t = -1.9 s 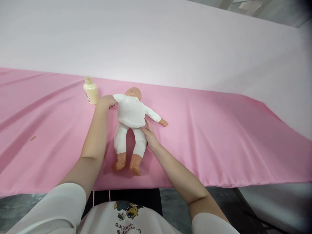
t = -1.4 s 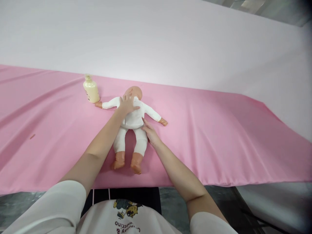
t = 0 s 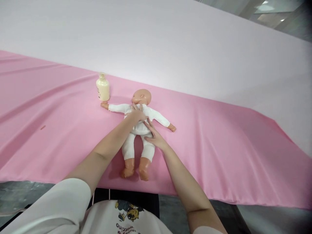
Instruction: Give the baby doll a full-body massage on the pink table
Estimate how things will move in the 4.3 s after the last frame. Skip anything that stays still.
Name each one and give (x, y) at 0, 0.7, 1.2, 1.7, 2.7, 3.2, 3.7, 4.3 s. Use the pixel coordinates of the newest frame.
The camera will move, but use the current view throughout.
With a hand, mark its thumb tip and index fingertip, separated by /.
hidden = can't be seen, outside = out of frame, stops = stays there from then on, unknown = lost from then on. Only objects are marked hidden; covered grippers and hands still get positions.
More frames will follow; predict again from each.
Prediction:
left hand: (149, 117)/(140, 103) (111, 72)/(121, 70) (95, 78)/(105, 70) (94, 77)/(105, 70) (97, 81)/(103, 72) (98, 81)/(105, 72) (95, 76)/(105, 70) (95, 79)/(104, 72)

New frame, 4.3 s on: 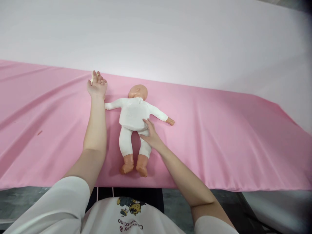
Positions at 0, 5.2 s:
right hand: (140, 135)/(143, 119) (183, 117)/(168, 108)

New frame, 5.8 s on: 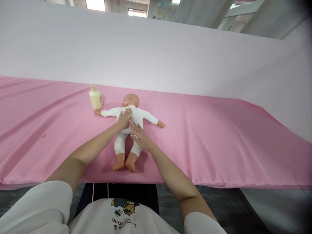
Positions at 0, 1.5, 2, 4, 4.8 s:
left hand: (131, 117)/(131, 111) (126, 117)/(125, 111) (127, 118)/(127, 112) (126, 118)/(126, 112) (129, 123)/(135, 117)
right hand: (131, 134)/(128, 124) (130, 124)/(132, 116) (132, 120)/(139, 114) (116, 122)/(122, 114) (133, 115)/(137, 108)

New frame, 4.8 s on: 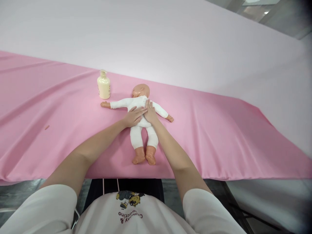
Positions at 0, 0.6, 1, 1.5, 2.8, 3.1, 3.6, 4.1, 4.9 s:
left hand: (140, 116)/(146, 110) (137, 110)/(134, 102) (136, 110)/(134, 102) (136, 110)/(133, 102) (135, 111)/(136, 103) (142, 118)/(146, 111) (138, 110)/(139, 104) (140, 115)/(142, 106) (144, 126)/(144, 107)
right hand: (143, 108)/(147, 100) (140, 117)/(143, 108) (136, 108)/(138, 100) (141, 108)/(149, 103) (144, 116)/(146, 107) (144, 115)/(145, 107) (143, 117)/(139, 109) (143, 117)/(139, 109) (144, 117)/(142, 106)

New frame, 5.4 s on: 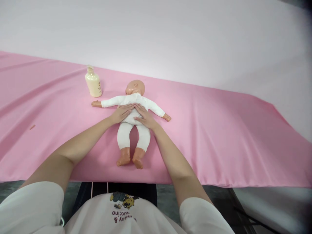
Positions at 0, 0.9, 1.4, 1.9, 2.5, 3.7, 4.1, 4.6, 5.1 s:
left hand: (131, 111)/(136, 106) (130, 115)/(137, 111) (131, 112)/(135, 105) (129, 113)/(135, 106) (130, 111)/(133, 105) (129, 113)/(126, 101) (132, 114)/(127, 102) (131, 116)/(131, 115) (133, 120)/(132, 117)
right hand: (134, 118)/(134, 105) (132, 111)/(130, 102) (134, 110)/(139, 101) (130, 112)/(130, 103) (134, 110)/(142, 104) (126, 108)/(124, 102) (132, 116)/(126, 112) (136, 112)/(134, 110) (138, 118)/(138, 116)

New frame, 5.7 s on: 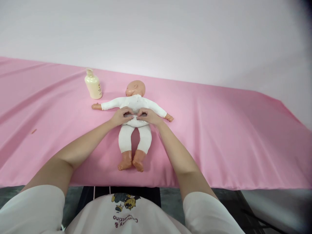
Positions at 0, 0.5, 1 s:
left hand: (134, 117)/(133, 116) (132, 113)/(132, 113) (133, 112)/(134, 109)
right hand: (136, 118)/(138, 118) (136, 113)/(136, 113) (137, 111)/(136, 110)

